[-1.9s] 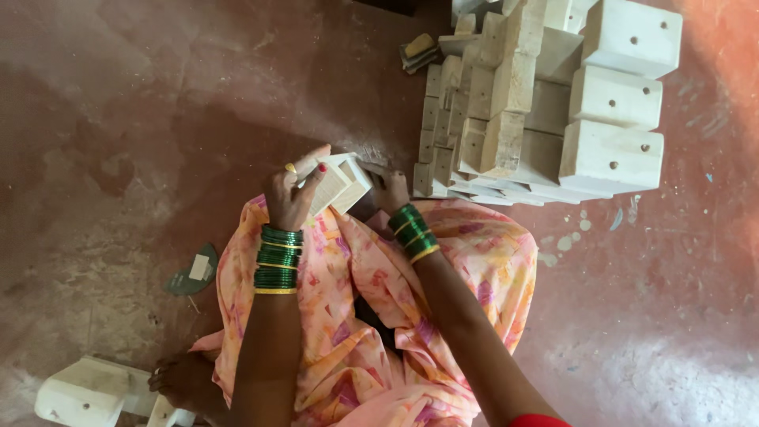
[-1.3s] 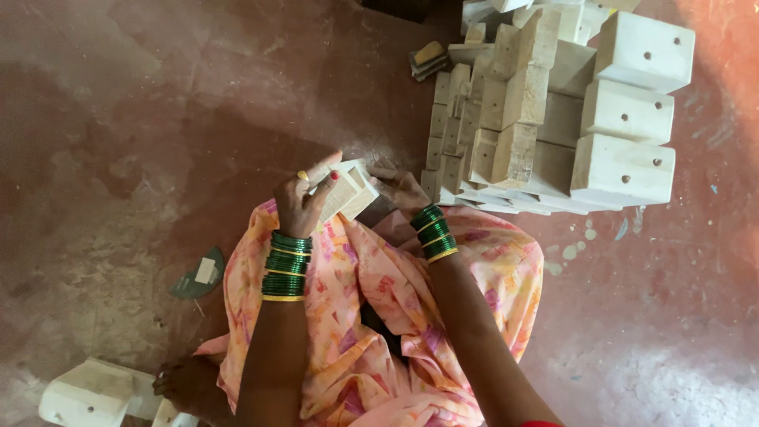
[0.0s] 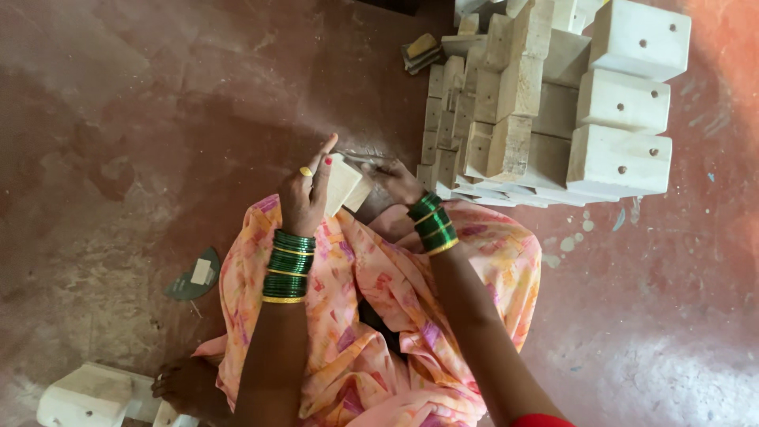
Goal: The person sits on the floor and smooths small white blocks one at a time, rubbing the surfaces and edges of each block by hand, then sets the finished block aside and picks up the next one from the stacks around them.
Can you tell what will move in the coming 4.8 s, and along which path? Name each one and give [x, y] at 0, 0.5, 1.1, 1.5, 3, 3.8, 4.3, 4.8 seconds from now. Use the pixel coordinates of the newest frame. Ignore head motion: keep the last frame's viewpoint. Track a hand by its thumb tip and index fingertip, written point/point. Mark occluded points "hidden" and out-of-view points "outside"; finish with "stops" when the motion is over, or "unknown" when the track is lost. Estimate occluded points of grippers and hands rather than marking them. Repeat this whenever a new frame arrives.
white block with two raised pieces: [342, 185] [357, 184] [334, 168] [329, 175] [297, 173] [316, 180] [331, 185] [327, 189]
small gray sandpaper piece: [365, 163] [410, 172] [406, 181] [377, 189] [323, 166] [333, 196] [375, 179] [342, 166]
left hand: [326, 157]/[330, 136] [330, 154]/[337, 143] [293, 150]/[296, 137] [295, 149]/[297, 142] [247, 181]/[247, 171] [273, 185]/[273, 174] [296, 172]/[305, 160] [316, 172]/[308, 149]
right hand: [360, 166]/[350, 158] [405, 170]/[403, 173] [404, 175]/[408, 156] [377, 182]/[384, 160] [321, 176]/[319, 152] [336, 209]/[332, 187] [374, 192]/[381, 167] [337, 189]/[318, 166]

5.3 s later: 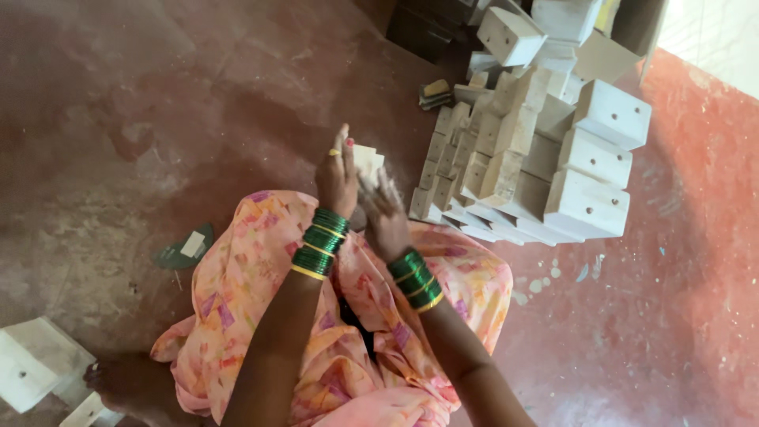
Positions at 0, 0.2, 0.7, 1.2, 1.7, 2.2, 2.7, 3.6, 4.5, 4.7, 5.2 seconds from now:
white block with two raised pieces: [365, 166] [366, 180] [367, 185] [366, 175] [348, 169] [334, 189] [359, 179] [341, 168] [352, 177] [353, 176] [346, 175]
small gray sandpaper piece: [372, 184] [393, 179] [374, 177] [364, 163] [354, 165] [378, 177] [404, 190] [330, 169] [381, 183] [374, 177] [359, 147]
left hand: [351, 137]/[348, 120] [356, 158]/[351, 141] [353, 174]/[350, 148] [349, 172]/[351, 153] [330, 166]/[331, 151] [298, 177]/[278, 165] [356, 199]/[322, 153] [323, 169]/[283, 139] [333, 192]/[340, 173] [336, 190]/[336, 168] [337, 186]/[337, 168]
right hand: [375, 204]/[359, 177] [394, 191]/[401, 169] [373, 189]/[361, 174] [366, 171]/[354, 152] [357, 169]/[347, 156] [376, 172]/[369, 170] [408, 189]/[410, 171] [325, 187]/[318, 156] [379, 188]/[376, 170] [372, 180]/[368, 164] [357, 146]/[351, 131]

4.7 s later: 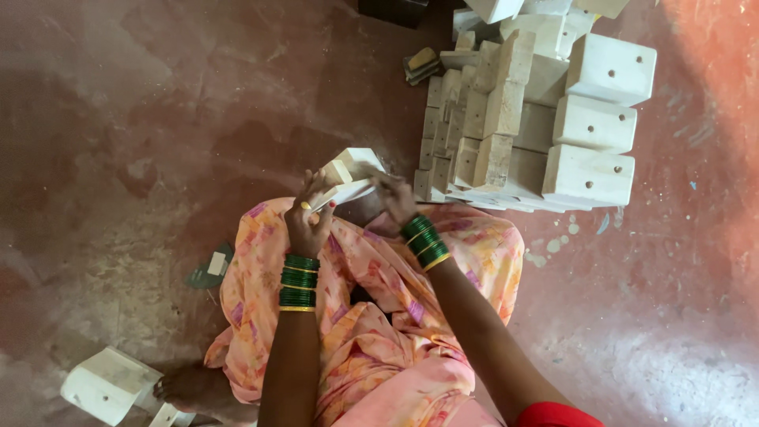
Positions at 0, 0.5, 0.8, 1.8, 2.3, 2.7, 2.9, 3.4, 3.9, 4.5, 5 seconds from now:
white block with two raised pieces: [345, 179] [339, 179] [341, 175] [343, 197] [322, 175] [319, 168] [330, 168] [332, 169] [323, 181] [182, 201] [135, 296]
small gray sandpaper piece: [369, 172] [350, 142] [375, 153] [375, 168] [369, 132] [351, 120] [339, 148] [324, 144] [343, 175] [366, 210] [405, 221]
left hand: [331, 195]/[327, 175] [332, 191]/[328, 173] [331, 188]/[323, 165] [331, 194]/[324, 163] [273, 172]/[276, 165] [293, 168]/[285, 157] [318, 171]/[307, 154] [325, 177]/[316, 157] [318, 181]/[305, 160] [157, 240]/[176, 224] [113, 355]/[118, 351]
right hand: [368, 175]/[361, 160] [347, 141]/[339, 126] [366, 139]/[359, 128] [363, 159]/[357, 149] [368, 130]/[360, 117] [345, 113]/[338, 96] [344, 153]/[338, 136] [321, 150]/[307, 138] [360, 142]/[358, 142] [366, 198]/[362, 204] [403, 215]/[400, 221]

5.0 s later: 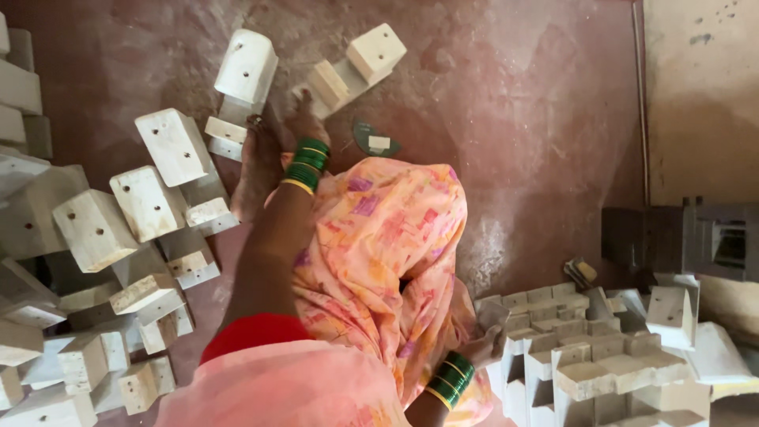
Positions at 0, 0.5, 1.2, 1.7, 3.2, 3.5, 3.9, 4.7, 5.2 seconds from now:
white block with two raised pieces: [350, 74] [309, 63] [305, 85] stops
white block with two raised pieces: [629, 380] [629, 380] [629, 380] [629, 380] [629, 380] outside [510, 290] [485, 272] [476, 264]
small gray sandpaper piece: [491, 316] [484, 317] hidden hidden outside outside [504, 395] [487, 279] [487, 277]
left hand: [300, 68]/[296, 69] [287, 73]/[275, 72] [361, 189]/[362, 176] [315, 183]/[323, 161] [530, 374]/[549, 334] [549, 382]/[550, 363] [486, 229]/[478, 239] [477, 256]/[483, 252] [475, 231]/[477, 231]
right hand: [498, 312]/[487, 310] [495, 318]/[483, 315] [432, 284]/[439, 272] [393, 360]/[402, 318] outside outside [525, 327]/[549, 333] [488, 269]/[486, 263] [482, 269]/[480, 262]

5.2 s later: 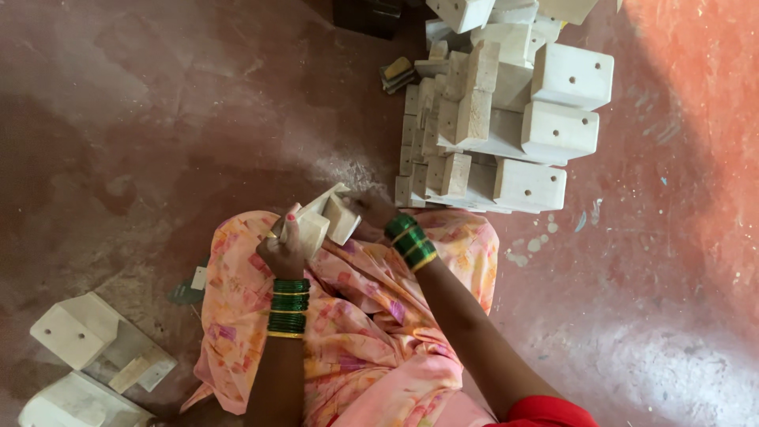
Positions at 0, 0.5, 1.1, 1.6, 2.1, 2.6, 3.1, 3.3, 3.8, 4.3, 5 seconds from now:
white block with two raised pieces: [320, 222] [325, 223] [335, 223] [332, 225] [334, 226] [332, 223] [339, 221] [338, 220] [298, 208] [296, 208] [344, 223]
small gray sandpaper piece: [351, 197] [343, 204] [350, 210] [327, 206] [331, 203] [333, 196] [361, 208] [365, 198] [383, 187] [335, 180] [354, 195]
left hand: [286, 213]/[290, 205] [311, 217]/[306, 204] [327, 222]/[322, 206] [320, 223]/[311, 204] [324, 223]/[318, 202] [317, 219]/[312, 202] [324, 223]/[321, 203] [323, 218]/[319, 202] [240, 204]/[249, 188] [265, 206]/[263, 195] [340, 240]/[347, 227]
right hand: [339, 203]/[334, 199] [336, 203]/[333, 192] [347, 209]/[344, 201] [330, 209]/[320, 203] [333, 208]/[323, 197] [333, 203]/[324, 193] [358, 213]/[349, 204] [359, 198]/[349, 189] [376, 183]/[379, 177] [325, 177]/[314, 168] [345, 202]/[336, 195]

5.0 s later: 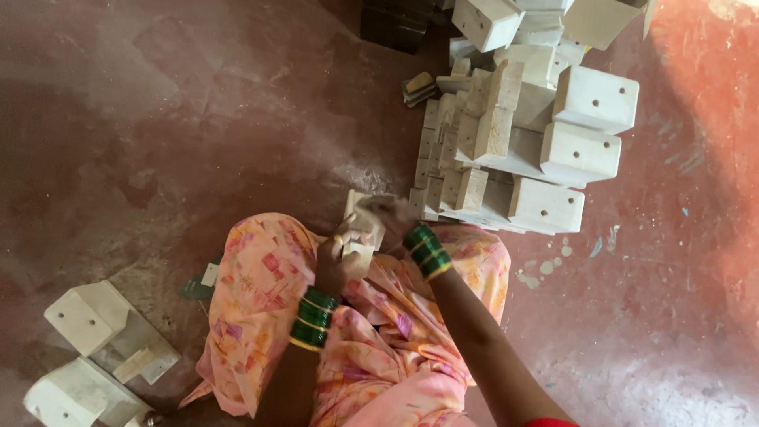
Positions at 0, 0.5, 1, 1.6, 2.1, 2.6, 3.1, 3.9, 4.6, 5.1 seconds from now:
white block with two raised pieces: [359, 231] [342, 223] [314, 222] [318, 222] [328, 226] [349, 225] [358, 228] [361, 224] [379, 219] [363, 194]
small gray sandpaper piece: [371, 204] [383, 206] [361, 184] [385, 213] [360, 200] [366, 222] [357, 214] [382, 224] [382, 232] [370, 206]
left hand: [354, 249]/[362, 236] [328, 235]/[332, 222] [282, 235]/[280, 215] [285, 229]/[284, 215] [306, 233]/[310, 213] [331, 216]/[345, 208] [346, 230]/[339, 223] [340, 199]/[336, 176] [355, 194]/[377, 183] [336, 163]/[355, 155]
right hand: [362, 210]/[353, 203] [373, 198]/[366, 179] [350, 172]/[341, 160] [372, 216]/[366, 205] [358, 219]/[345, 195] [372, 235]/[373, 212] [361, 212]/[350, 206] [400, 239]/[383, 212] [382, 255]/[372, 229] [371, 232]/[359, 204]

